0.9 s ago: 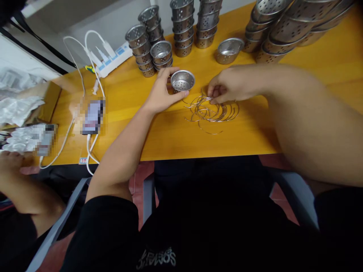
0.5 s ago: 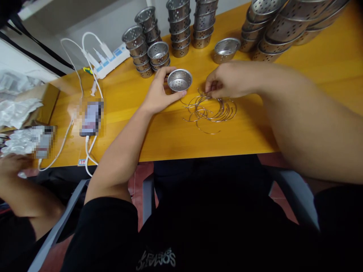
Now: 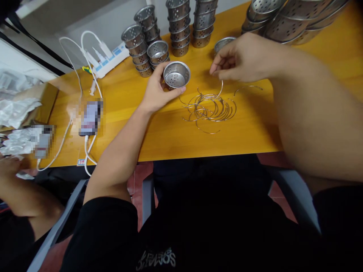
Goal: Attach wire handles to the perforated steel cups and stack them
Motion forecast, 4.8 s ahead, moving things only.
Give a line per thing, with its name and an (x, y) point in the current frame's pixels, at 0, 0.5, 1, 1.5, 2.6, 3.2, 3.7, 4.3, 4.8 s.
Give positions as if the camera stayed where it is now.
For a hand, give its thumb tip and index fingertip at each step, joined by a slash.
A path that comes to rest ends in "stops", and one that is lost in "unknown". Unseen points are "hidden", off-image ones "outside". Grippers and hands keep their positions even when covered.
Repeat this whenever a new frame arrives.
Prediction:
perforated steel cup: (176, 76) (184, 88) (186, 94) (182, 80) hidden (178, 76) (181, 77) (177, 76) (178, 79)
curved wire handle: (221, 84) (200, 65) (197, 67) (200, 55) (201, 51) (193, 66) (194, 67) (189, 69) (182, 80)
left hand: (183, 90)/(176, 63) (183, 108)/(188, 77) (191, 116)/(191, 85) (192, 97)/(184, 61) unknown
right hand: (214, 79)/(208, 76) (186, 62)/(197, 53) (181, 64)/(193, 58) (190, 51)/(206, 50) (189, 57)/(195, 55) (180, 71)/(187, 70) (180, 74)/(185, 69) (186, 71)/(182, 71) (179, 86)/(191, 79)

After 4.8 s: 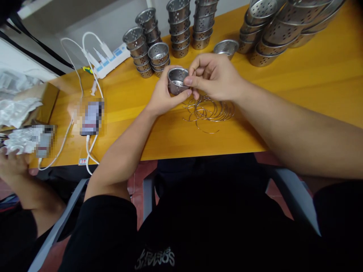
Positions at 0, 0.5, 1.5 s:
left hand: (184, 98)/(181, 71) (188, 91)/(181, 72) (184, 92)/(177, 65)
right hand: (179, 88)/(191, 81) (176, 91)/(188, 83) (179, 98)/(180, 86)

